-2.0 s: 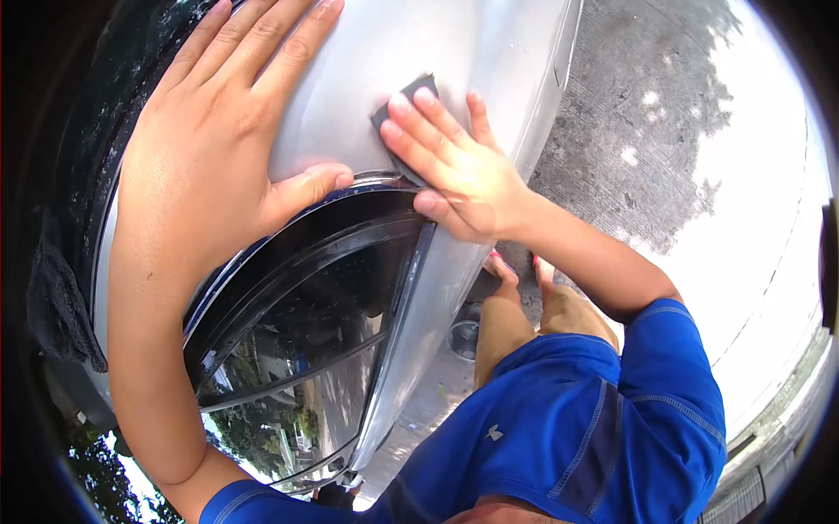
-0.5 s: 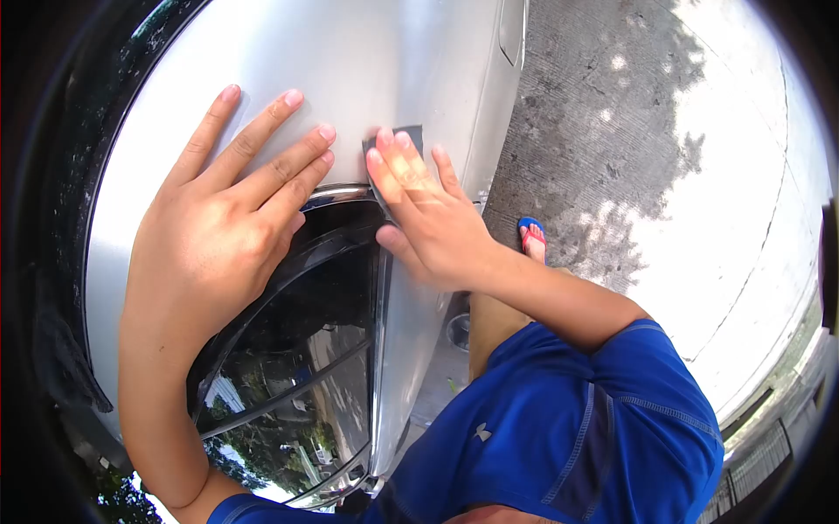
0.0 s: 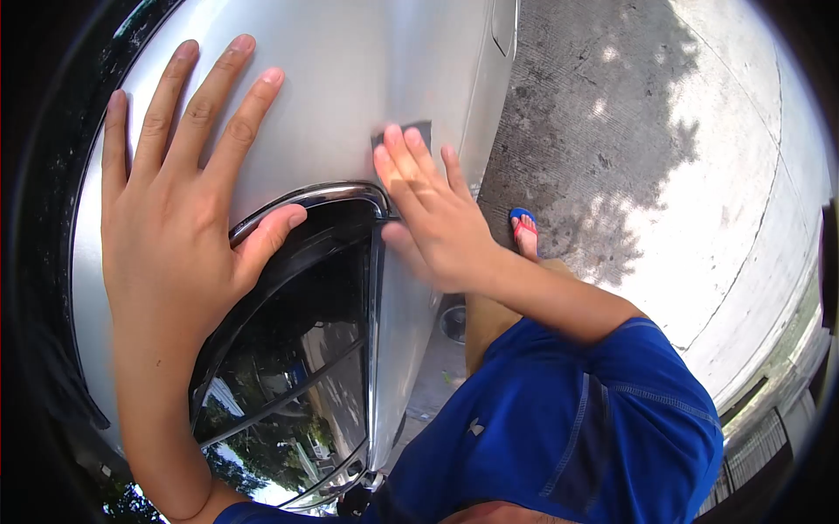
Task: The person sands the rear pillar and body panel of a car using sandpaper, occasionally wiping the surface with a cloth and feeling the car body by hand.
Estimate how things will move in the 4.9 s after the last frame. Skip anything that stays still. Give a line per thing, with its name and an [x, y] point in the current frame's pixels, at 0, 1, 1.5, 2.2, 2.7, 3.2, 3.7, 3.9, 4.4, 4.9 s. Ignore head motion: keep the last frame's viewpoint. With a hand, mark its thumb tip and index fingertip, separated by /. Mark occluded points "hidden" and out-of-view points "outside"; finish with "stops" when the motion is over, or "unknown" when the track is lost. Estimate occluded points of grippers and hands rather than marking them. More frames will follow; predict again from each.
dark gray sandpaper piece: [400, 155] [415, 78] [416, 172] [566, 197] [403, 121] [237, 26] [267, 0] [250, 158] [357, 123] [394, 135]
left hand: [274, 203]/[275, 75] [251, 184]/[255, 63] [261, 185]/[263, 63] [470, 140]/[486, 74] [172, 347]/[105, 288] [155, 429]/[105, 435] [125, 219]/[86, 123] [147, 99]/[135, 25] [172, 111]/[175, 15] [264, 179]/[251, 50]
right hand: [384, 216]/[383, 146] [393, 244]/[389, 175] [391, 196]/[396, 122] [591, 183]/[558, 157] [382, 202]/[365, 135] [224, 23]/outside [231, 178]/[222, 61] [281, 141]/[285, 33] [340, 223]/[321, 134] [403, 197]/[356, 158]

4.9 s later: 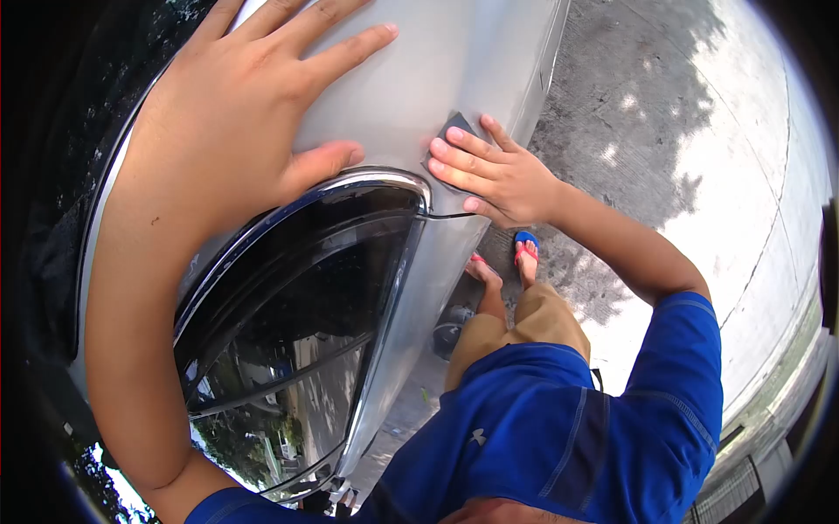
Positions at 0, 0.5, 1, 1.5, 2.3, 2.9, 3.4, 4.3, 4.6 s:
dark gray sandpaper piece: [454, 141] [456, 176] [453, 166] [519, 175] [457, 183] [460, 184] [463, 186] [462, 200] [470, 205]
left hand: [355, 147]/[373, 28] [330, 181]/[364, 88] [345, 198]/[397, 136] [352, 217]/[412, 172] [342, 230]/[391, 169] [342, 229]/[384, 159] [335, 213]/[372, 131] [342, 207]/[370, 113] [345, 202]/[369, 104]
right hand: [451, 198]/[416, 155] [452, 216]/[423, 184] [449, 213]/[428, 168] [516, 183]/[503, 152] [425, 187]/[446, 175] [417, 179]/[434, 168] [430, 176]/[443, 162] [420, 189]/[447, 186] [424, 188]/[453, 186]

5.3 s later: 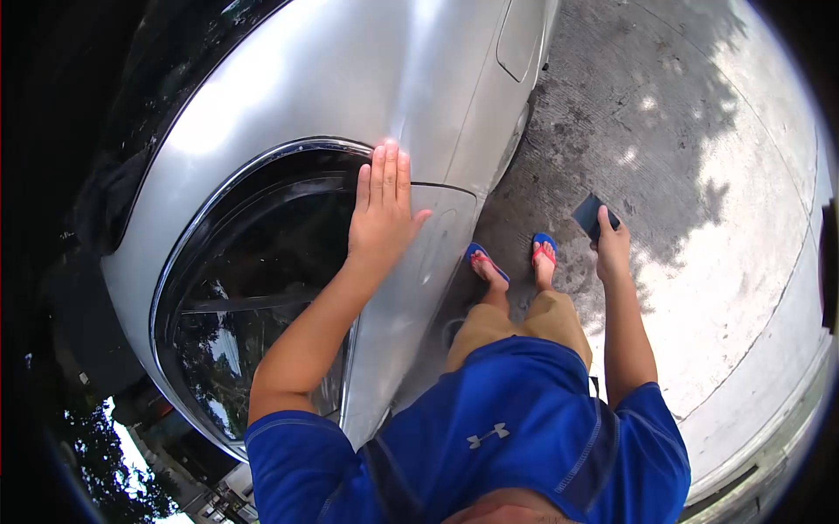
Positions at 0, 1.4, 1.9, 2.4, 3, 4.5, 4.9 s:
dark gray sandpaper piece: [594, 217] [453, 157] [399, 35] [378, 120] hidden [309, 68] outside
left hand: [426, 211]/[399, 154] [256, 187]/[239, 125] [208, 197]/[193, 138] [195, 191]/[202, 128] [192, 191]/[202, 127] [204, 190]/[204, 124] [206, 191]/[204, 126]
right hand: [602, 204]/[596, 214] [439, 191]/[458, 147] [381, 65]/[409, 26] [361, 133]/[394, 74] [361, 27]/outside [298, 54]/outside [315, 23]/outside

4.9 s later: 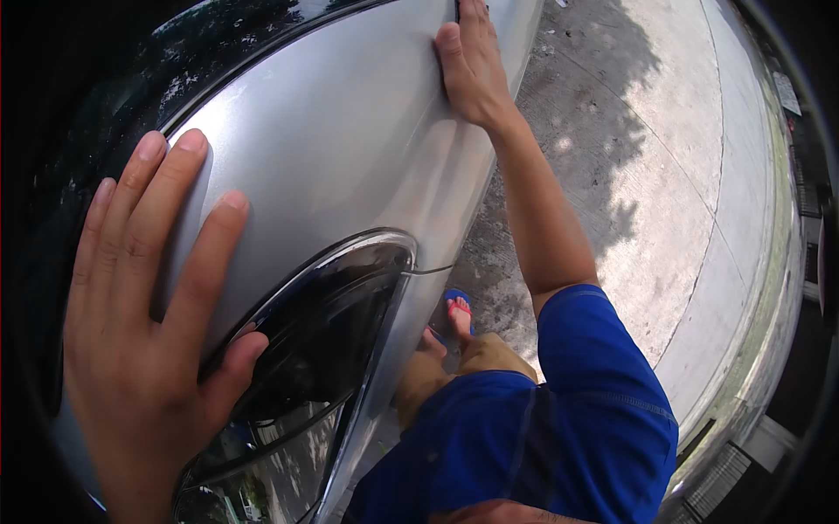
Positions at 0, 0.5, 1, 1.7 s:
dark gray sandpaper piece: [460, 13] [422, 135] [443, 162] [493, 141]
left hand: [219, 330]/[218, 200] [225, 322]/[217, 189] [220, 323]/[209, 197] [365, 239]/[379, 99]
right hand: [407, 62]/[440, 0] [415, 140]/[445, 53] [420, 168]/[444, 91] [471, 154]/[491, 120]

